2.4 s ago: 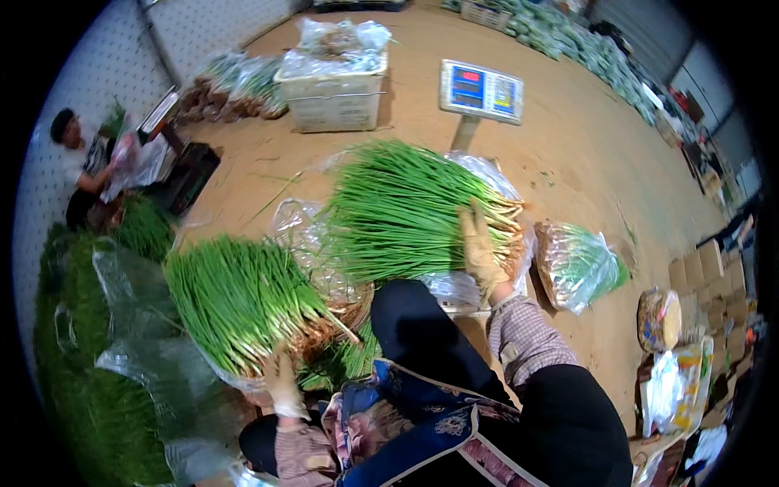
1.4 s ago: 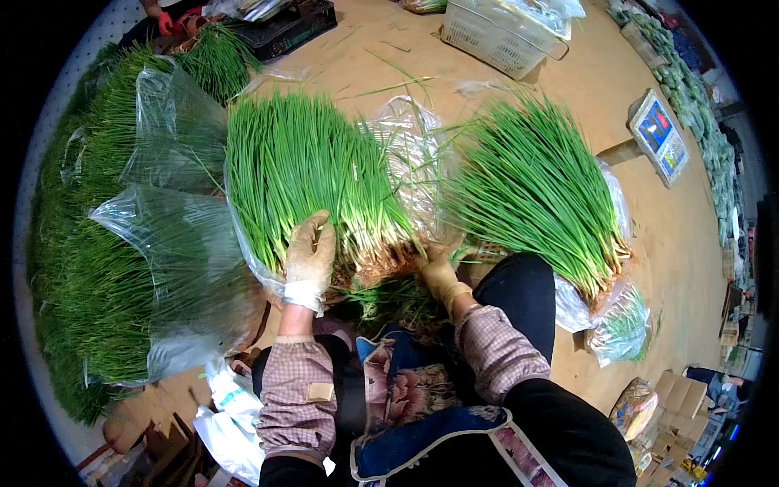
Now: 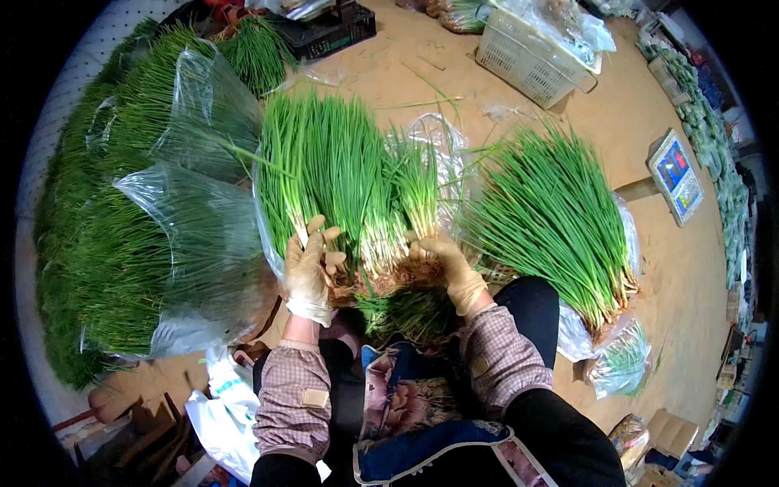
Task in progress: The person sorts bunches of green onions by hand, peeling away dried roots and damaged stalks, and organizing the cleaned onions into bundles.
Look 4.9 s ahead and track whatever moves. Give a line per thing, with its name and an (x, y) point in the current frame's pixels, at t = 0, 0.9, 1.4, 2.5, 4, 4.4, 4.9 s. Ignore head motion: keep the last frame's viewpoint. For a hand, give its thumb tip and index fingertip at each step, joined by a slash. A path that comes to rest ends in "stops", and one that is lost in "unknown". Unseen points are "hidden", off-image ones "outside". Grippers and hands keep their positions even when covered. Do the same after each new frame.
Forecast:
bunch of green onions: (419, 195) (361, 264) (361, 273) (406, 255) (399, 267) (372, 258) (382, 259)
left hand: (315, 232)/(319, 222) (383, 326)/(394, 312) (393, 350)/(394, 316) (406, 347)/(408, 333) (399, 353)/(411, 343) (403, 340)/(403, 330) (410, 340)/(404, 326)
right hand: (429, 241)/(413, 232) (391, 322)/(401, 305) (389, 296)/(387, 287) (430, 203)/(425, 185) (457, 135)/(467, 129) (534, 129)/(532, 129) (413, 267)/(413, 246)

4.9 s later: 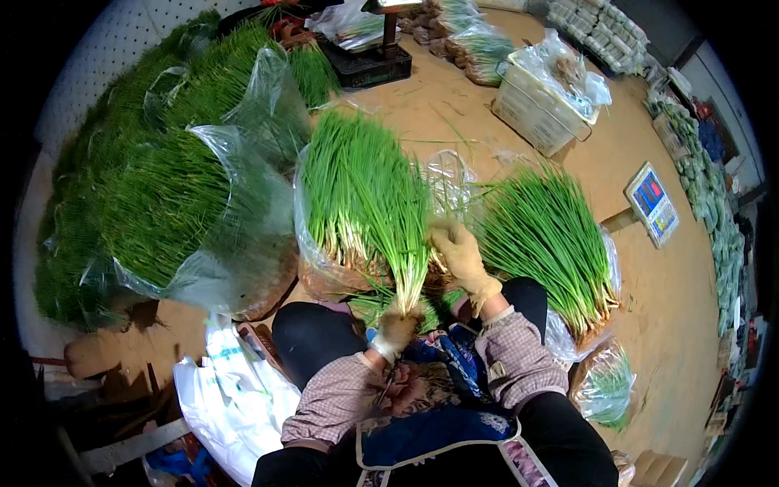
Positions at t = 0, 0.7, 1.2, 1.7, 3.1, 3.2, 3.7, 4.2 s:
bunch of green onions: (404, 237) (401, 237) (399, 240) (407, 242) (396, 244) (405, 252) (414, 260) (417, 268)
left hand: (418, 309)/(414, 298) (418, 303)/(422, 298) (412, 301)/(419, 294) (416, 305)/(422, 295) (411, 306)/(417, 295) (408, 310)/(416, 299) (410, 309)/(426, 311) (414, 316)/(428, 312)
right hand: (431, 236)/(431, 225) (420, 215)/(418, 216) (427, 285)/(417, 279) (446, 217)/(452, 211) (419, 225)/(427, 224) (451, 197)/(457, 196) (409, 227)/(413, 218) (416, 254)/(416, 239)

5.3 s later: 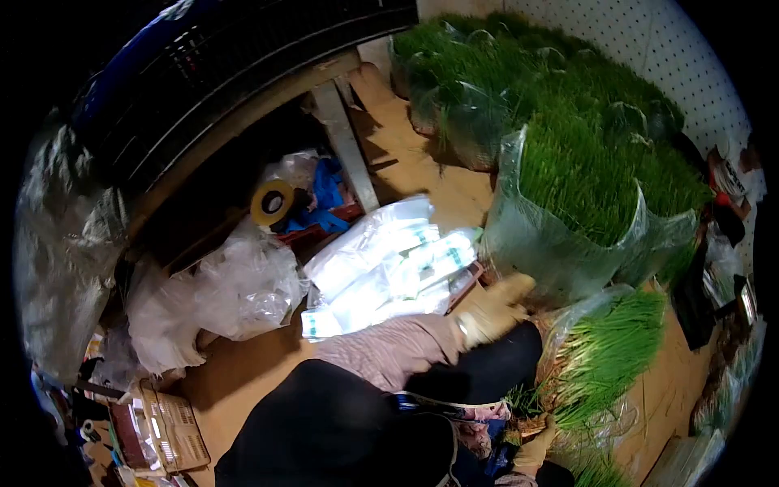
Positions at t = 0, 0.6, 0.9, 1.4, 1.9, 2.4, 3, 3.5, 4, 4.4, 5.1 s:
bunch of green onions: (587, 392) (580, 407) (569, 415) (650, 425) hidden hidden hidden hidden hidden hidden hidden
dark tape dispenser with yellowish tape roll: (276, 205) (275, 192) (278, 194) (278, 196) (373, 335) hidden hidden hidden hidden hidden hidden
left hand: (521, 315)/(524, 286) (298, 224)/(293, 211) (299, 224)/(296, 206) (305, 235)/(304, 205) unknown
right hand: (554, 414)/(544, 420) (543, 429)/(534, 426) (542, 432)/(531, 421) (614, 424)/(613, 427) unknown

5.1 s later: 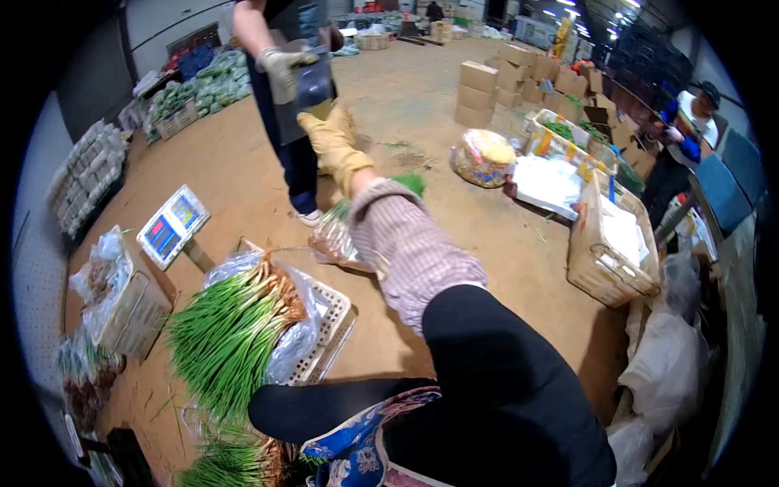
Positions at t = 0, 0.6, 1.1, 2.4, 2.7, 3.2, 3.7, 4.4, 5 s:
bunch of green onions: hidden outside outside outside outside outside outside outside (140, 373)
left hand: (236, 439)/(235, 434) (301, 481)/(297, 482) outside outside outside outside outside (278, 486)/(270, 478) (286, 482)/(274, 483)
right hand: (297, 122)/(331, 104) (246, 475)/(244, 469) outside/(312, 481) outside outside outside outside outside/(236, 481) (170, 352)/(148, 349)

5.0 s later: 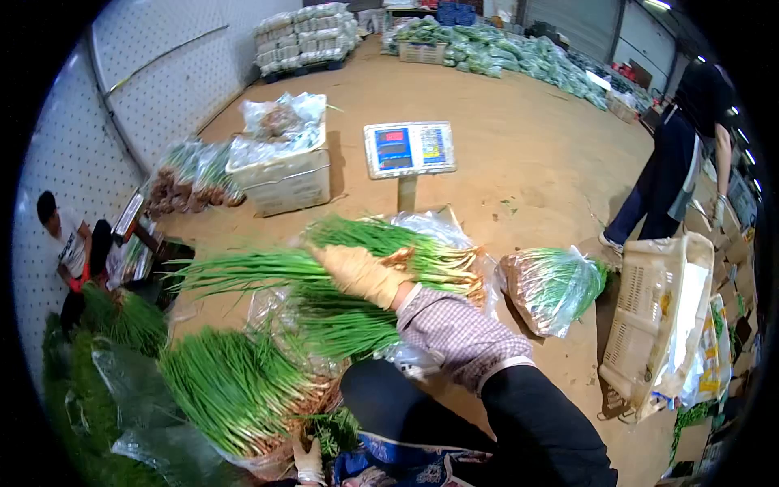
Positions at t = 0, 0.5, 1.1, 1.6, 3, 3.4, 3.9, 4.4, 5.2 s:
bunch of green onions: (286, 268) (392, 238) (403, 242) hidden hidden hidden hidden hidden hidden
left hand: (314, 439)/(300, 429) (328, 430)/(326, 424) (284, 410)/(278, 400) (271, 406)/(268, 399) (279, 411)/(276, 404) (278, 413)/(273, 405) (273, 425)/(267, 416) (270, 439)/(260, 429) (284, 436)/(270, 421)
right hand: (335, 270)/(310, 246) (411, 262)/(424, 231) (294, 375)/(283, 336) (288, 375)/(280, 338) (288, 376)/(280, 344) (292, 376)/(288, 348) (292, 380)/(282, 348) (276, 395)/(276, 381) (313, 387)/(311, 365)

